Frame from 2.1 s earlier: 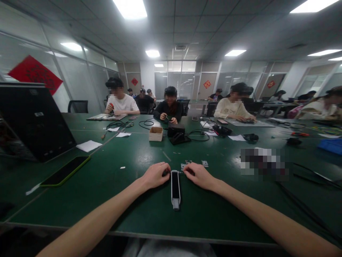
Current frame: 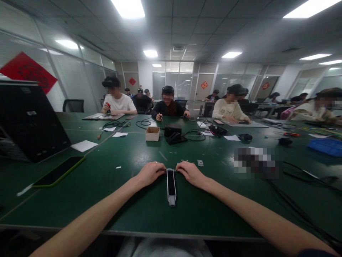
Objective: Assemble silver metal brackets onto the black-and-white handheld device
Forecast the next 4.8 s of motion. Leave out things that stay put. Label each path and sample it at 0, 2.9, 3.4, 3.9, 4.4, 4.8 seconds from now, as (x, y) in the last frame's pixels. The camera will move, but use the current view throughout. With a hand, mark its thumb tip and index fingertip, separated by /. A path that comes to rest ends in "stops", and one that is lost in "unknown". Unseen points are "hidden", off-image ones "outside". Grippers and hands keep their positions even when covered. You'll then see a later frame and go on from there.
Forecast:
right hand: (179, 169)/(176, 172) (179, 171)/(176, 170) (180, 175)/(176, 174) (179, 176)/(176, 175) (176, 176)/(175, 174) (187, 163)/(185, 163)

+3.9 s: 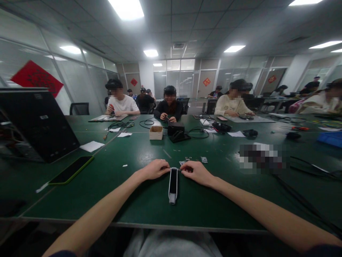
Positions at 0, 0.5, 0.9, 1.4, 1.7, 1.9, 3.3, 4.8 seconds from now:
black-and-white handheld device: (173, 185) (176, 184) (177, 185) (181, 184) stops
right hand: (183, 172)/(180, 171) (180, 171)/(179, 170) (190, 159)/(188, 159) (196, 163)/(195, 164) (199, 167)/(198, 168) (200, 169)/(200, 169) (187, 168)/(186, 167) (185, 170)/(184, 170)

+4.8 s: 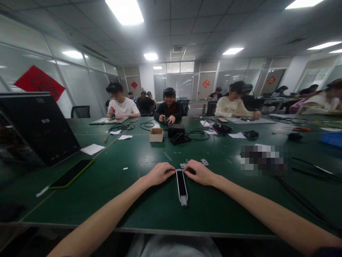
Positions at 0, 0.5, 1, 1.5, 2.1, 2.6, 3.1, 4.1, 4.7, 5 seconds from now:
right hand: (186, 173)/(186, 173) (193, 162)/(191, 162) (196, 165)/(196, 166) (196, 167)/(200, 170) (193, 169)/(190, 169) (188, 172)/(185, 171) (188, 173)/(186, 171) (185, 173)/(183, 171) (185, 174)/(183, 171) (192, 165)/(188, 163)

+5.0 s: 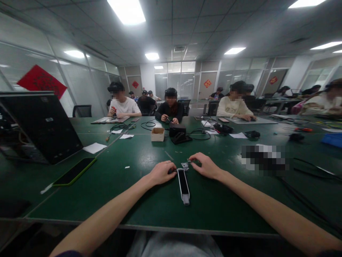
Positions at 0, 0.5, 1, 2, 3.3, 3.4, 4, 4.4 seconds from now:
left hand: (175, 173)/(176, 171) (175, 173)/(176, 171) (175, 173)/(176, 171) (175, 173)/(176, 171) (169, 171)/(171, 170) (170, 172)/(171, 171) (173, 172)/(175, 172) (174, 173)/(176, 171)
right hand: (193, 164)/(189, 162) (196, 164)/(193, 164) (199, 173)/(199, 173) (190, 170)/(189, 170) (189, 168)/(189, 169) (189, 170)/(189, 171) (188, 171)/(188, 173) (192, 163)/(189, 164)

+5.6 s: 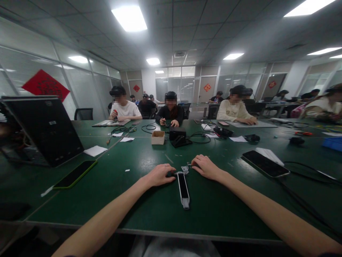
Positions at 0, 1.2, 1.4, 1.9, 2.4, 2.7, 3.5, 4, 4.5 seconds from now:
right hand: (193, 167)/(192, 167) (190, 172)/(187, 172) (189, 174)/(186, 173) (186, 174)/(183, 174) (186, 177)/(185, 175) (186, 176)/(185, 175) (227, 154)/(235, 151) (237, 155)/(245, 158) (228, 157)/(231, 158)

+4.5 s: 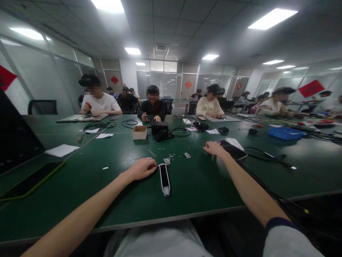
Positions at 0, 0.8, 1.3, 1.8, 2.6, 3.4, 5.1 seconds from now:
left hand: (156, 168)/(156, 169) (156, 169)/(156, 169) (156, 168)/(156, 169) (156, 169)/(156, 169) (156, 168)/(157, 166) (155, 160)/(154, 162) (155, 163)/(155, 165)
right hand: (204, 148)/(207, 148) (175, 159)/(172, 158) (173, 160)/(172, 160) (179, 155)/(177, 154) (171, 159)/(172, 160) (193, 145)/(197, 147) (210, 143)/(216, 144)

